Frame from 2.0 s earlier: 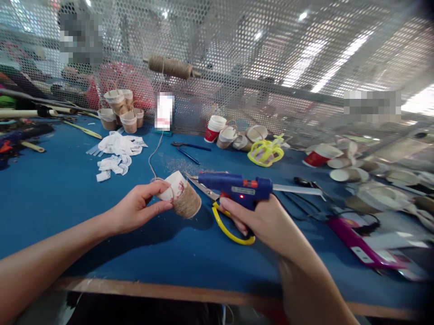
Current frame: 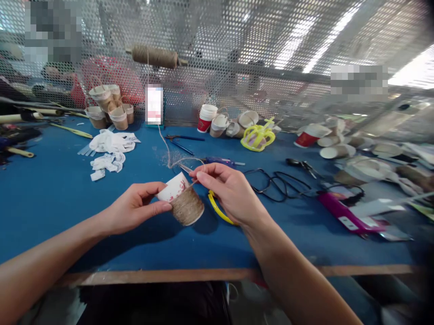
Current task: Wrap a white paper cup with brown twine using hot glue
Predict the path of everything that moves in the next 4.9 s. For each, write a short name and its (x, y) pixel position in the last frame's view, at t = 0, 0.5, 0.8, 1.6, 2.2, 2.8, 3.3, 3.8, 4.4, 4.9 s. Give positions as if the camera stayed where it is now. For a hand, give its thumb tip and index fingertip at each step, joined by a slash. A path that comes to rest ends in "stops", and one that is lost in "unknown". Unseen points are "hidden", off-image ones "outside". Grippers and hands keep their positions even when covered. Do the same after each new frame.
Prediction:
white paper cup partly wrapped in twine: (182, 199) (183, 200) (183, 199) (173, 198) (177, 200) (172, 195) (176, 202) (186, 206) (175, 189) (174, 188)
blue hot glue gun: (218, 162) (218, 162) (218, 162) (218, 162) (218, 162) (218, 162) (218, 162) (218, 162) (223, 165) (225, 148)
brown twine strand: (180, 162) (181, 164) (176, 164) (163, 172) (170, 167) (162, 171) (157, 168) (160, 163) (150, 161) (150, 161)
left hand: (171, 204)/(172, 205) (170, 206)/(171, 209) (171, 205)/(171, 207) (177, 207)/(173, 207) (176, 208)/(173, 207) (175, 203)/(172, 204) (172, 205)/(172, 207) (176, 211)/(175, 215) (170, 194)/(171, 195) (168, 193)/(168, 197)
right hand: (196, 173)/(196, 175) (192, 177)/(193, 182) (192, 176)/(193, 186) (181, 190)/(183, 193) (184, 186)/(183, 188) (178, 194)/(180, 197) (175, 187)/(179, 190) (175, 161)/(176, 166) (224, 169)/(228, 172) (214, 164)/(217, 166)

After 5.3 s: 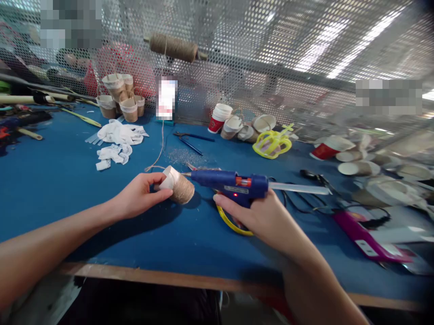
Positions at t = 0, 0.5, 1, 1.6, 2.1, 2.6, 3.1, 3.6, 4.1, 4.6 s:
blue hot glue gun: (233, 185) (223, 193) (223, 194) (222, 199) (234, 190) (233, 193) (232, 196) (227, 200) (239, 190) (241, 189)
right hand: (214, 197)/(219, 201) (211, 200)/(209, 197) (212, 201)/(215, 203) (212, 205)/(214, 211) (219, 196)/(221, 203) (219, 200)/(219, 205) (219, 201)/(219, 207) (217, 205)/(218, 214) (223, 199)/(220, 201) (222, 198)/(222, 202)

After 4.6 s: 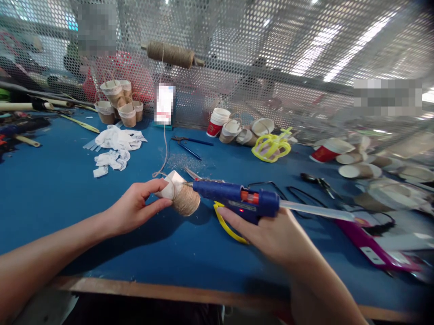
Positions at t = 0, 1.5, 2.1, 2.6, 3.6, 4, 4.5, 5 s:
white paper cup partly wrapped in twine: (182, 193) (177, 192) (181, 195) (182, 193) (183, 204) (184, 208) (185, 212) (186, 212)
blue hot glue gun: (239, 198) (231, 208) (238, 196) (235, 178) stops
brown twine strand: (164, 162) (164, 162) (164, 162) (164, 162) (164, 162) (181, 156) (189, 165) (187, 166)
left hand: (170, 199)/(173, 201) (170, 198)/(173, 198) (169, 201)/(172, 202) (169, 201)/(171, 201) (171, 209)/(173, 210) (173, 211)/(172, 212) (173, 213)/(173, 215) (172, 214)/(175, 216)
right hand: (220, 206)/(220, 209) (216, 212)/(215, 216) (220, 204)/(217, 204) (221, 189)/(228, 198) (180, 174)/(178, 184) (186, 184)/(195, 189) (194, 185)/(198, 192) (192, 185)/(195, 191)

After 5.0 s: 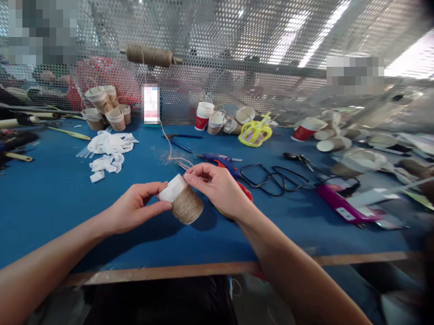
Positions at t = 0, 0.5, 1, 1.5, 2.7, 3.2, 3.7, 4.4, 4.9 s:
white paper cup partly wrapped in twine: (182, 200) (182, 197) (176, 183) (172, 184) (178, 197) (179, 198) (172, 186) stops
blue hot glue gun: (222, 162) (222, 162) (222, 162) (222, 162) (222, 162) (222, 162) (222, 162) (224, 145) (212, 174)
brown twine strand: (178, 159) (175, 156) (165, 158) (160, 160) (158, 168) (159, 169) (153, 156) stops
left hand: (170, 203)/(173, 205) (169, 202)/(170, 205) (167, 195)/(168, 194) (170, 195)/(172, 188) (172, 207)/(174, 214) (172, 204)/(179, 205) (166, 190)/(172, 186) (166, 192)/(169, 195) (164, 190)/(168, 193)
right hand: (185, 175)/(188, 180) (187, 171)/(189, 180) (181, 187)/(177, 175) (172, 199)/(172, 174) (173, 194)/(172, 177) (171, 193)/(172, 176) (225, 139)/(224, 147) (222, 158)/(225, 161) (204, 188)/(209, 192)

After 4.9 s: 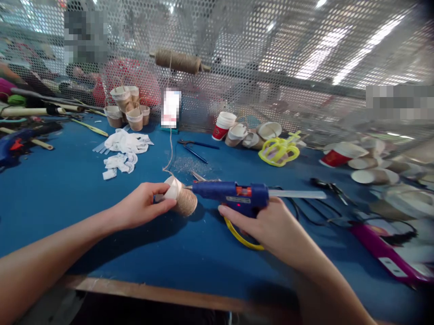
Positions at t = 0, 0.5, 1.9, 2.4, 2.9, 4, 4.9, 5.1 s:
blue hot glue gun: (234, 194) (229, 202) (228, 204) (229, 204) (231, 201) (235, 194) (225, 208) (228, 206)
left hand: (176, 201)/(178, 204) (178, 201)/(181, 202) (176, 203)/(188, 194) (176, 203)/(187, 194) (175, 204)/(184, 193) stops
right hand: (220, 206)/(225, 212) (218, 211)/(215, 207) (218, 211)/(221, 219) (221, 211)/(218, 215) (222, 210)/(222, 213) (223, 205)/(241, 217) (219, 214)/(216, 216) (221, 213)/(221, 218)

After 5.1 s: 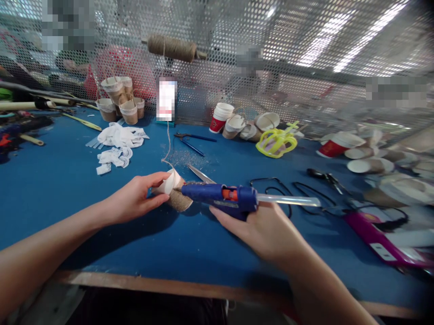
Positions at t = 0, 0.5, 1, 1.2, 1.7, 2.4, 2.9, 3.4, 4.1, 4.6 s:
white paper cup partly wrapped in twine: (176, 190) (178, 191) (178, 190) (176, 190) (178, 191) (178, 191) (177, 191) (178, 193) (184, 206) (188, 208)
blue hot glue gun: (222, 197) (226, 183) (225, 190) (221, 195) (227, 184) (224, 175) (232, 163) (237, 173) stops
brown twine strand: (165, 158) (165, 158) (165, 158) (165, 158) (165, 158) (165, 158) (165, 158) (165, 158) (197, 152) (197, 157)
left hand: (169, 196)/(180, 184) (169, 197)/(178, 183) (169, 196)/(178, 182) (169, 195)/(180, 182) (169, 196)/(177, 180) (168, 196)/(173, 188) (169, 198)/(176, 188) (169, 201)/(174, 196) (175, 208)/(176, 209) (174, 212)/(181, 211)
right hand: (216, 204)/(216, 209) (217, 193)/(230, 205) (216, 201)/(225, 210) (214, 205)/(214, 208) (215, 198)/(233, 208) (213, 186)/(226, 199) (231, 165)/(239, 177) (178, 163)/(175, 175) (196, 174)/(201, 182) (194, 178)/(199, 187)

